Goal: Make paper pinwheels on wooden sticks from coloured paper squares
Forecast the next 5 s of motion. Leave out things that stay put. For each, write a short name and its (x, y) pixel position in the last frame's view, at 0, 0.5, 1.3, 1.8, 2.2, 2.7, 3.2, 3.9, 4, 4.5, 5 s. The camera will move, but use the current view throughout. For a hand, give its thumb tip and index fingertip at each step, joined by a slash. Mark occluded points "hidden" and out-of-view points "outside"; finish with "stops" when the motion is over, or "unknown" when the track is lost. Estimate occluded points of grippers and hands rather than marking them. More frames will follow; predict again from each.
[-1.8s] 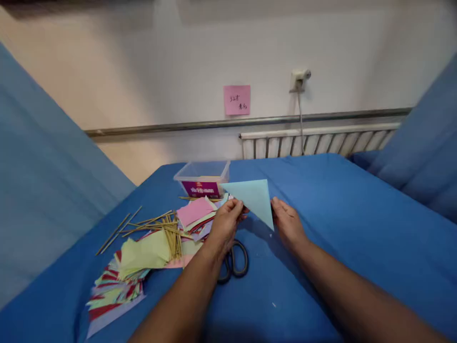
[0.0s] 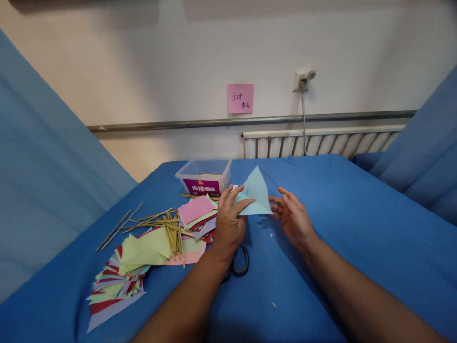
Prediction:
light blue paper square folded into a triangle: (255, 194) (268, 213) (259, 193) (259, 193) (257, 191) (264, 192) (270, 195) (254, 203) stops
left hand: (245, 208)/(255, 202) (249, 218)/(266, 219) (244, 206)/(249, 206) (244, 204)/(242, 208) (242, 200)/(235, 205) (250, 204)/(244, 209) (258, 211)/(253, 208) (250, 211)/(249, 211) (250, 212)/(248, 213) (247, 210)/(247, 207) (253, 209)/(246, 199)
right hand: (282, 195)/(279, 188) (279, 216)/(273, 188) (279, 205)/(280, 205) (283, 201)/(284, 203) (281, 197)/(286, 201) (264, 209)/(260, 202) (268, 202)/(276, 215) (271, 211)/(272, 203) (270, 211)/(273, 209) (273, 203)/(278, 199) (259, 213)/(263, 217)

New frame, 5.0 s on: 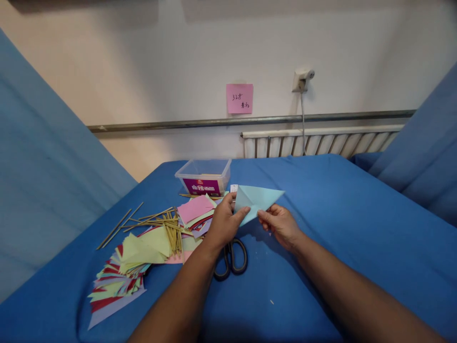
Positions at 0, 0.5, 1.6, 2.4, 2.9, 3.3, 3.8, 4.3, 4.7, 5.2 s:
light blue paper square folded into a triangle: (255, 201) (250, 202) (252, 202) (252, 205) (254, 207) (257, 192) (264, 206) (272, 221) stops
left hand: (251, 208)/(245, 198) (250, 209)/(241, 191) (246, 204)/(244, 208) (248, 205)/(246, 204) (245, 207)/(245, 208) (243, 202)/(239, 199) (250, 215)/(249, 220) (258, 228)/(256, 233) (256, 228)/(252, 230) (263, 237)/(272, 227)
right hand: (258, 212)/(262, 217) (270, 201)/(265, 206) (273, 200)/(279, 187) (274, 201)/(274, 207) (267, 207)/(267, 209) (276, 197)/(278, 202) (281, 210)/(285, 214) (281, 223)/(283, 225) (281, 221)/(283, 218) (282, 220)/(280, 217)

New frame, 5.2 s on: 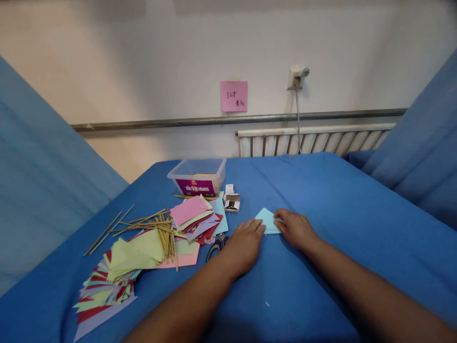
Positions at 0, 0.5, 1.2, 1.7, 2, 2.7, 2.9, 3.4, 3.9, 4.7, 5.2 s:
left hand: (258, 238)/(268, 227) (272, 254)/(269, 229) (273, 254)/(269, 232) (273, 254)/(268, 231) (273, 254)/(268, 230) (266, 254)/(263, 230) (242, 224)/(243, 217) (235, 235)/(235, 236) (282, 267)/(274, 228) (279, 273)/(276, 234) (267, 277)/(261, 237)
right hand: (277, 221)/(275, 218) (277, 220)/(275, 217) (279, 221)/(275, 219) (279, 220)/(275, 219) (278, 219)/(275, 219) (271, 239)/(263, 229) (269, 245)/(261, 232) (265, 252)/(255, 238) (270, 254)/(260, 234) (299, 226)/(297, 221) (267, 221)/(267, 207)

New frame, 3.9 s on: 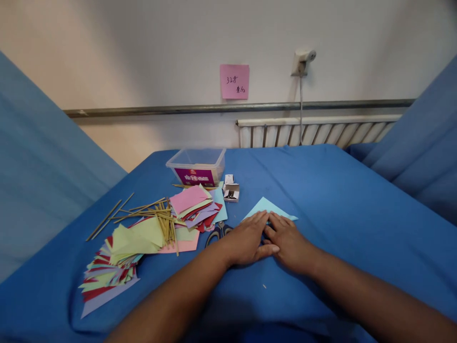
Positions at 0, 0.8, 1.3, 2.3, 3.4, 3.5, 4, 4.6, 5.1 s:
light blue paper square folded into a triangle: (266, 210) (267, 210) (260, 211) (264, 189) (265, 194) (264, 194) (266, 191) stops
left hand: (278, 254)/(271, 217) (275, 259)/(273, 223) (263, 263)/(258, 226) (255, 198)/(247, 192) (240, 185)/(240, 192) (240, 185)/(240, 192) (246, 187)/(243, 183) (243, 187)/(241, 180) (241, 186)/(238, 184)
right hand: (267, 242)/(258, 223) (296, 215)/(294, 211) (265, 210)/(266, 197) (267, 188)/(268, 187) (267, 193)/(265, 190) (267, 193)/(265, 190) (269, 191)/(267, 190) (270, 191)/(268, 191) (273, 191)/(270, 193)

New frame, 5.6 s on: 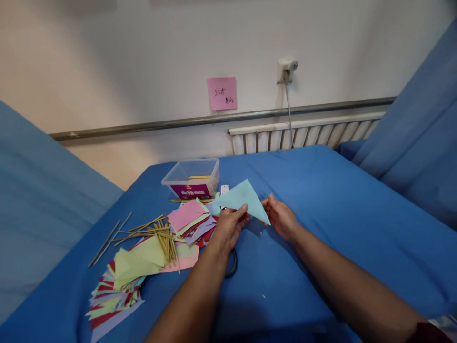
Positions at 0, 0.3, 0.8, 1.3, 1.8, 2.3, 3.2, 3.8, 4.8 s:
light blue paper square folded into a triangle: (242, 199) (237, 196) (237, 197) (229, 195) (231, 194) (230, 197) (230, 200) (223, 199) (230, 199)
left hand: (249, 206)/(249, 206) (244, 203)/(244, 200) (243, 203)/(242, 203) (236, 200)/(234, 201) (237, 200)/(235, 202) (249, 205)/(245, 202) (251, 206)/(248, 206) (245, 203)/(240, 204) (251, 207)/(246, 210)
right hand: (270, 197)/(258, 209) (251, 218)/(256, 216) (259, 208)/(261, 215) (260, 210)/(264, 201) (258, 211)/(258, 211) (259, 208)/(261, 213) (253, 211)/(253, 214) (268, 200)/(264, 205) (254, 209)/(257, 215)

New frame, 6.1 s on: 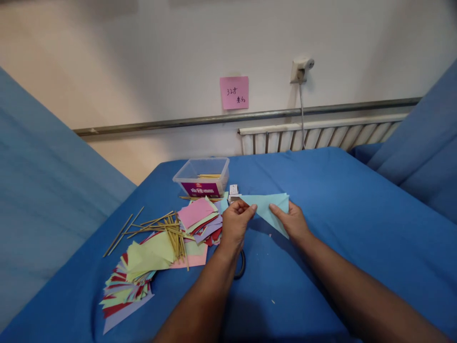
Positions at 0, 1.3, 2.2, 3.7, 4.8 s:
light blue paper square folded into a triangle: (270, 208) (270, 208) (270, 207) (271, 208) (246, 193)
left hand: (257, 206)/(250, 211) (263, 210)/(254, 211) (272, 217)/(263, 215) (258, 204)/(257, 210) (244, 199)/(238, 207)
right hand: (271, 206)/(269, 203) (273, 206)/(274, 207) (271, 204)/(273, 205) (272, 204)/(274, 205) (271, 206)/(269, 214)

